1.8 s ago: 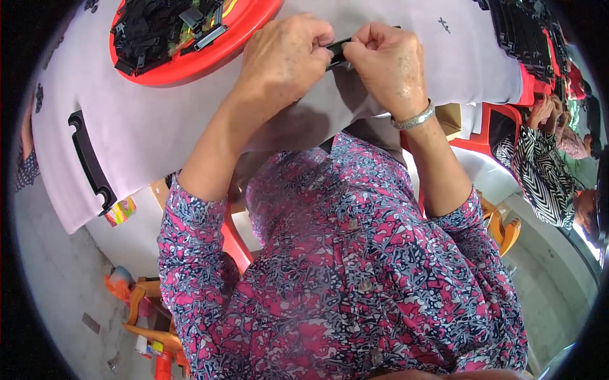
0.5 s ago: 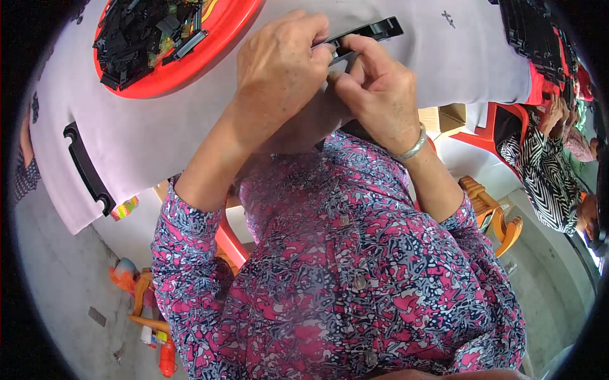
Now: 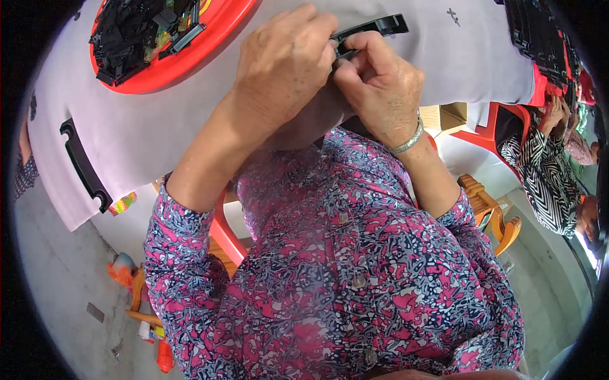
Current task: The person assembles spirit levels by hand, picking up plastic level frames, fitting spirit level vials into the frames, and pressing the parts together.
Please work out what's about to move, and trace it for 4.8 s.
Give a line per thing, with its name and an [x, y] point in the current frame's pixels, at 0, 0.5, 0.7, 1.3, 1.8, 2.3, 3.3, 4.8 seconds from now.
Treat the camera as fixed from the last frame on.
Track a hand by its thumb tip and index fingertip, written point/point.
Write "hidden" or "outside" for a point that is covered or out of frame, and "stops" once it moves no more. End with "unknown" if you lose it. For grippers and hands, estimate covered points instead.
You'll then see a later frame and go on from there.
black plastic spirit level frame: [339, 46] [338, 40] [333, 40] [319, 40] [300, 42] [300, 43] [298, 49] [299, 53]
left hand: [328, 37]/[327, 26] [320, 36]/[320, 26] [319, 29]/[319, 23] [301, 38]/[304, 25] [274, 46]/[276, 33] [276, 46]/[277, 35] [275, 52]/[279, 42] [279, 55]/[284, 45]
right hand: [341, 60]/[346, 44] [369, 42]/[366, 23] [366, 17]/[373, 5] [335, 27]/[342, 25] [333, 27]/[339, 27] [330, 30]/[340, 30] [325, 31]/[342, 30] [330, 33]/[345, 31]

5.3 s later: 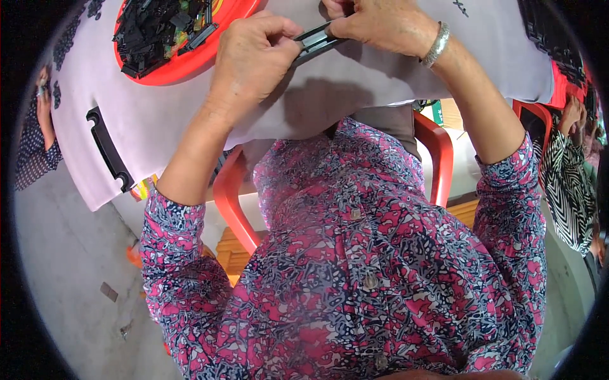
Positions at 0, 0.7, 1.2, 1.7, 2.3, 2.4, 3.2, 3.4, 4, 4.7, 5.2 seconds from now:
black plastic spirit level frame: [312, 42] [315, 40] [314, 38] [323, 31] [334, 29] [334, 29] [338, 42] [340, 47] [332, 41] [335, 43] [334, 54]
left hand: [290, 44]/[296, 36] [297, 40]/[299, 31] [292, 39]/[296, 29] [307, 29]/[307, 23] [312, 24]/[315, 18] [315, 23]/[316, 18] [324, 38]/[318, 38] [329, 43]/[323, 43] [323, 37]/[315, 30] [322, 42]/[317, 37] [323, 49]/[318, 46]
right hand: [338, 25]/[352, 23] [336, 27]/[348, 25] [326, 25]/[340, 21] [332, 19]/[344, 17] [347, 20]/[345, 19] [347, 21]/[346, 20] [345, 30]/[354, 32] [348, 36]/[357, 38] [338, 33]/[349, 33] [338, 35]/[350, 35] [340, 41]/[350, 44]

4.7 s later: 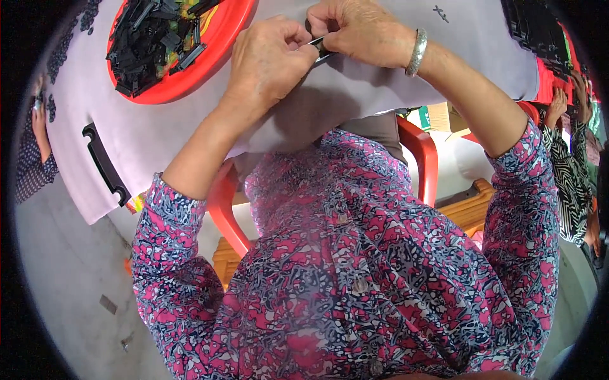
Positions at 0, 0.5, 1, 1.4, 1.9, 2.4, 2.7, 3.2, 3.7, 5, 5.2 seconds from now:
black plastic spirit level frame: [321, 50] [320, 61] [289, 48] [281, 52] [284, 58] [288, 61] [288, 61] [291, 68] [288, 64] [312, 44] [313, 45]
left hand: [307, 50]/[303, 45] [309, 57]/[304, 54] [272, 51]/[272, 41] [264, 53]/[271, 38] [264, 58]/[272, 43] [271, 60]/[278, 47] [273, 61]/[279, 45] [269, 66]/[277, 52] [275, 61]/[282, 49] [289, 42]/[289, 39] [292, 44]/[291, 41]
right hand: [322, 41]/[335, 41] [325, 47]/[335, 50] [310, 31]/[317, 30] [293, 34]/[308, 29] [294, 43]/[306, 41] [296, 49]/[309, 44] [294, 50]/[308, 46] [292, 54]/[304, 51] [289, 56]/[305, 50] [326, 35]/[325, 35] [326, 37]/[327, 36]

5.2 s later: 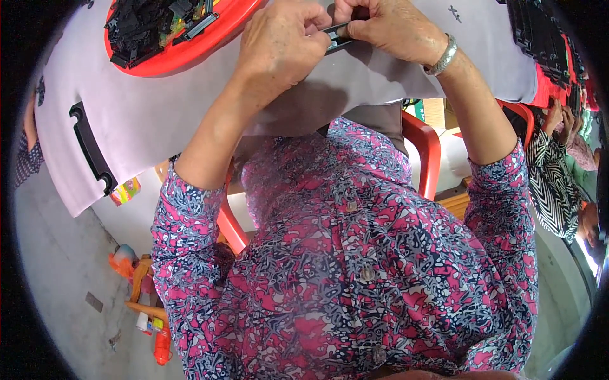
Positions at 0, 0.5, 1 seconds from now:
black plastic spirit level frame: [335, 39] [337, 49] [308, 30]
left hand: [316, 35]/[315, 31] [318, 43]/[316, 40] [322, 21]/[324, 7]
right hand: [346, 32]/[349, 32] [345, 41]/[351, 41] [340, 12]/[339, 14]

